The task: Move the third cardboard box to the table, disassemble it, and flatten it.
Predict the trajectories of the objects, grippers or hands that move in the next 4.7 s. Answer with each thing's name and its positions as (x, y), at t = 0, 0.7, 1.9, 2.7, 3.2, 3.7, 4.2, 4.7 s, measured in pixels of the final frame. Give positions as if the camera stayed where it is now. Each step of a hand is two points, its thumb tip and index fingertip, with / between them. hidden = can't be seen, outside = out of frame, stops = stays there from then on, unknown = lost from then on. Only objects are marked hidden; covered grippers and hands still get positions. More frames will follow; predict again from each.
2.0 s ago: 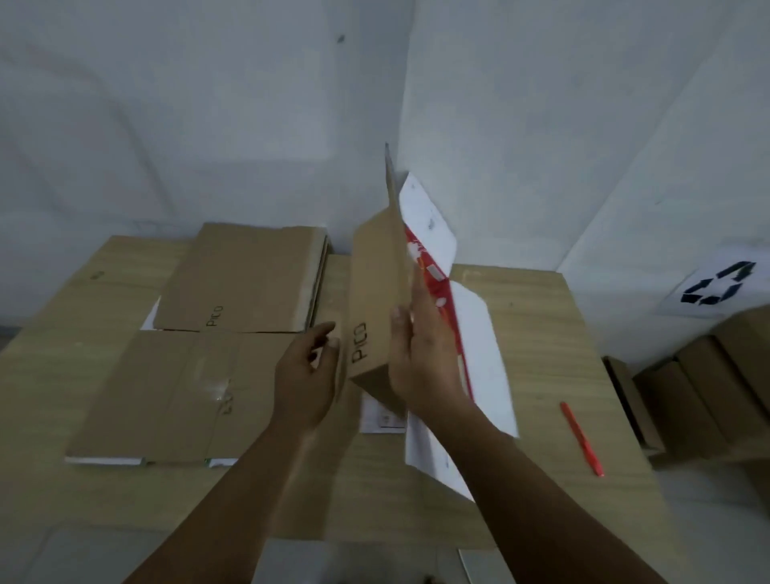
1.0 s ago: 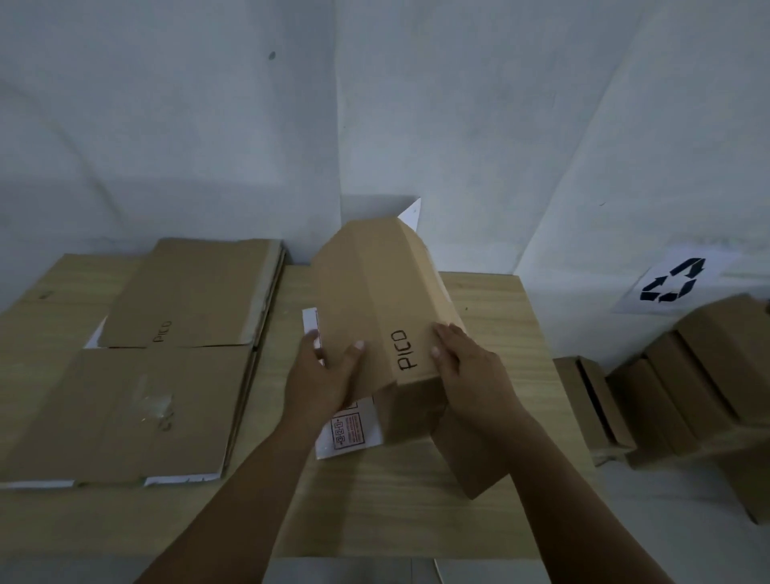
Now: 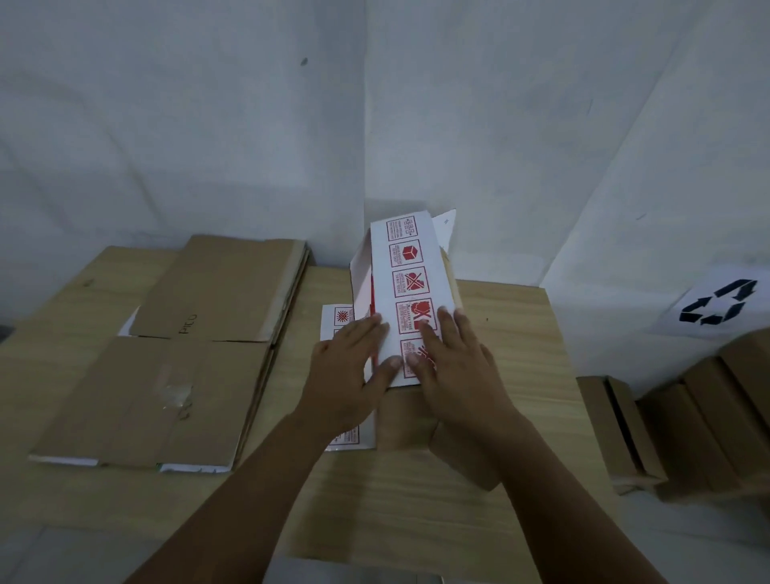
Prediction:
cardboard box with red and white inside: (403, 331) (398, 325) (396, 299) (398, 378) (378, 403) (381, 412) (347, 408) (165, 377)
left hand: (398, 352)/(386, 323) (349, 329)/(340, 334) (385, 357)/(376, 336) (368, 351)/(351, 380) (339, 389)/(321, 398) (325, 406)/(298, 413) (272, 408)/(263, 384) (140, 370)/(133, 342)
right hand: (409, 351)/(424, 313) (406, 349)/(426, 313) (411, 333)/(424, 300) (420, 385)/(430, 357) (414, 416)/(423, 393) (425, 429)/(473, 391) (429, 412)/(448, 383) (299, 376)/(325, 347)

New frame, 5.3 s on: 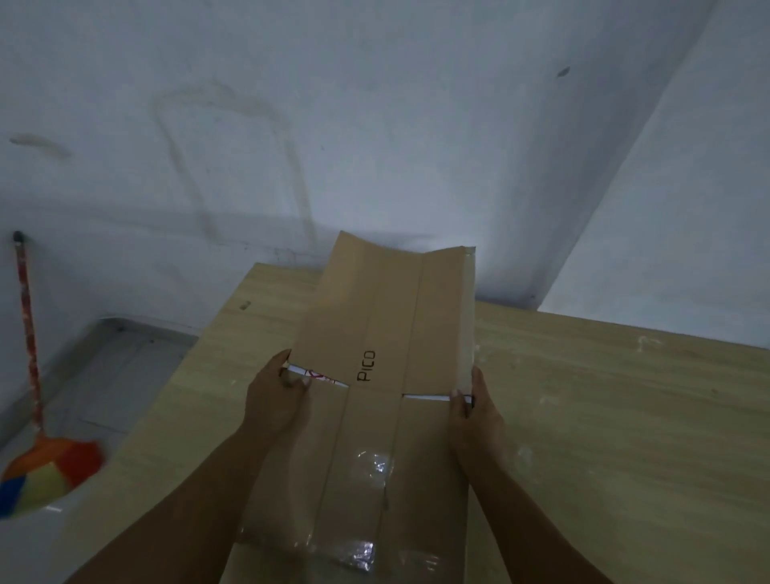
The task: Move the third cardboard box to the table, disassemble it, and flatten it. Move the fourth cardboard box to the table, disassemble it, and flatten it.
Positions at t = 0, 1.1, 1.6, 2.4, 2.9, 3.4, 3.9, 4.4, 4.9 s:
cardboard box with red and white inside: (377, 390) (365, 370) stops
left hand: (306, 381)/(289, 355) (395, 380)/(399, 367) (768, 581)/outside outside outside outside outside outside outside
right hand: (457, 391)/(476, 363) (514, 422)/(537, 417) outside unknown

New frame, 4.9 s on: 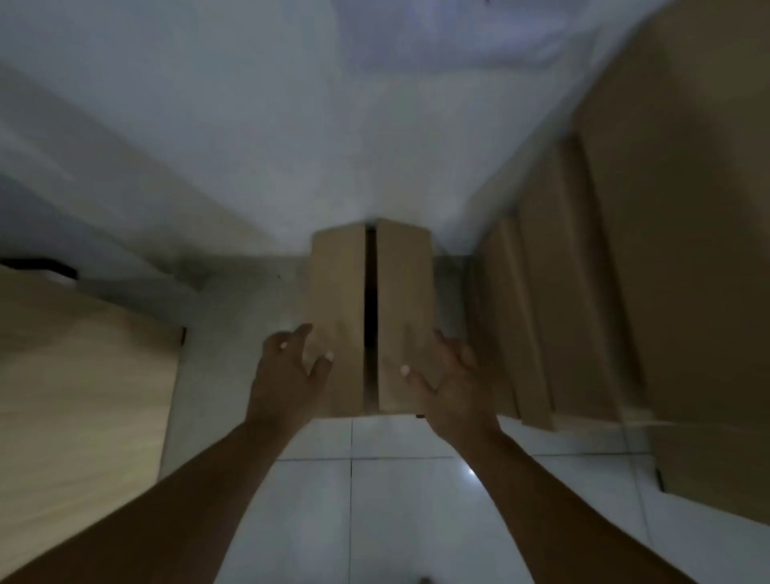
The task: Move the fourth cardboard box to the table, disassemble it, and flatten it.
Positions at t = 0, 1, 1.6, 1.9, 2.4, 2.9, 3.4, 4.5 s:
cardboard box with orange print inside: (371, 319) (375, 280) (230, 318) hidden hidden hidden hidden hidden
left hand: (327, 351)/(308, 325) (328, 308)/(276, 256) unknown
right hand: (401, 365)/(429, 327) (401, 332)/(471, 259) unknown

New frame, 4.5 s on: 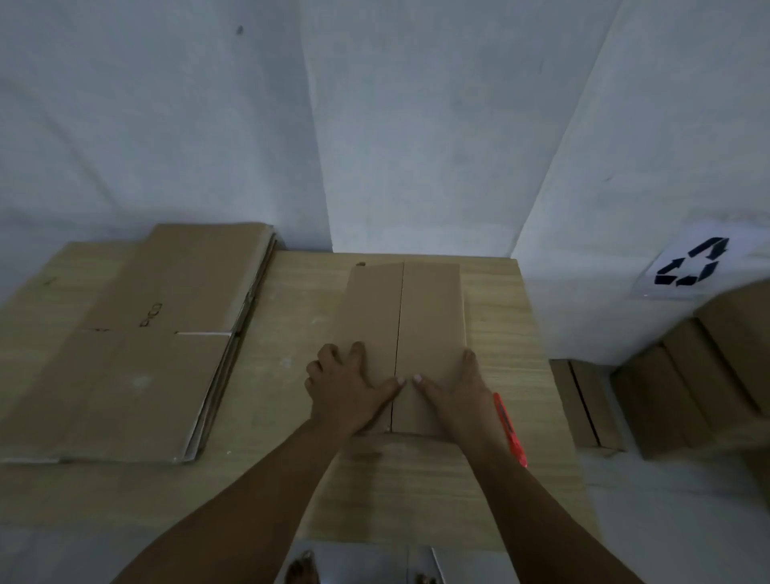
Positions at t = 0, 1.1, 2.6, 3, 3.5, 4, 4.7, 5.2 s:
cardboard box with orange print inside: (399, 349) (329, 292) (358, 307) (364, 311) stops
red utility knife: (510, 430) (510, 430) (510, 430) (501, 410) (451, 369) (373, 399) (355, 393) (378, 399)
left hand: (402, 376)/(358, 345) (267, 274)/(267, 265) (301, 350)/(301, 333) (303, 348)/(296, 323) (307, 348)/(305, 321) (306, 344)/(306, 322) (313, 350)/(305, 324) (314, 352)/(305, 325)
right hand: (415, 374)/(462, 351) (359, 268)/(374, 276) (400, 359)/(428, 343) (502, 441)/(508, 410) (451, 385)/(449, 387) (371, 409)/(380, 410) (350, 398)/(349, 368) (379, 411)/(378, 386)

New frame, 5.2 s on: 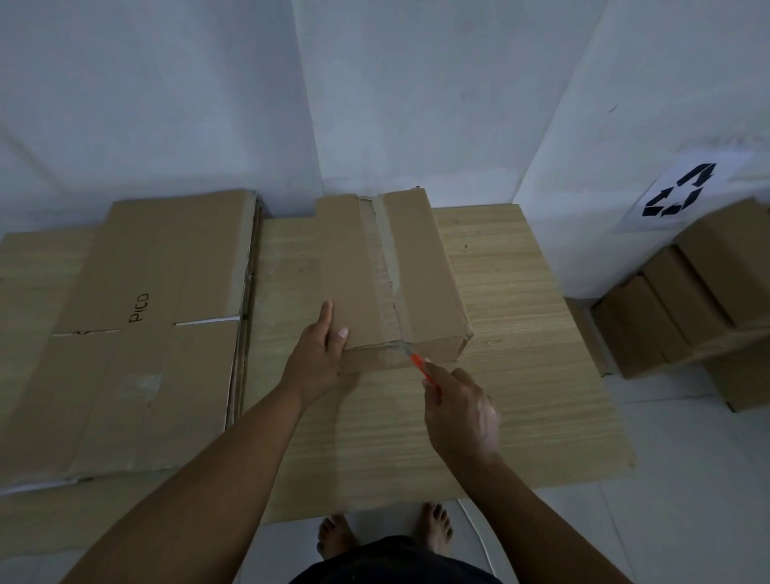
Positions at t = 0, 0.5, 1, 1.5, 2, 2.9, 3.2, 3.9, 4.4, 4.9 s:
cardboard box with orange print inside: (390, 277) (392, 278) (387, 278) (385, 271) (385, 273) (388, 266) (394, 273) (387, 297) (388, 302) (385, 296)
red utility knife: (422, 367) (483, 353) (432, 301) (386, 198) (376, 193) (395, 296) (405, 331) (429, 235) (394, 184) (377, 187)
left hand: (342, 329)/(325, 300) (344, 324)/(327, 296) (352, 321)/(334, 304) (355, 288)/(346, 262) (357, 291)/(351, 265) (363, 286)/(349, 260) (365, 288)/(350, 266) (357, 298)/(348, 287) (354, 219)/(344, 204) (340, 215)/(343, 217)
right hand: (429, 380)/(423, 355) (494, 369)/(490, 351) (444, 321)/(440, 307) (402, 224)/(392, 209) (387, 210)/(383, 209) (407, 314)/(406, 319) (417, 351)/(408, 333) (453, 248)/(442, 249) (411, 190)/(394, 194) (390, 197)/(372, 203)

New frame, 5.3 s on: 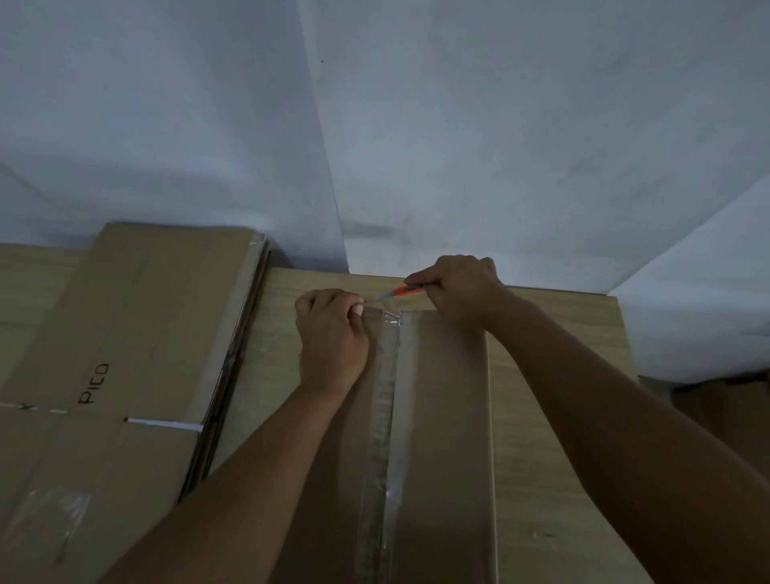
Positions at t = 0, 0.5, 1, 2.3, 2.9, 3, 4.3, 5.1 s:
cardboard box with orange print inside: (393, 446) (396, 448) (398, 451) (393, 471) (385, 489) (387, 489) (428, 503) (382, 476)
red utility knife: (405, 291) (406, 296) (408, 306) (542, 500) outside outside hidden hidden
left hand: (349, 308)/(357, 307) (355, 309)/(363, 308) (360, 311)/(369, 308) (341, 462)/(343, 429) (331, 582)/(329, 510) (332, 578)/(330, 511) outside/(350, 493) (257, 536)/(254, 488)
right hand: (430, 276)/(402, 274) (431, 283)/(403, 281) (426, 288)/(398, 295) (542, 521)/(544, 482) outside outside outside/(499, 567) outside/(420, 520)

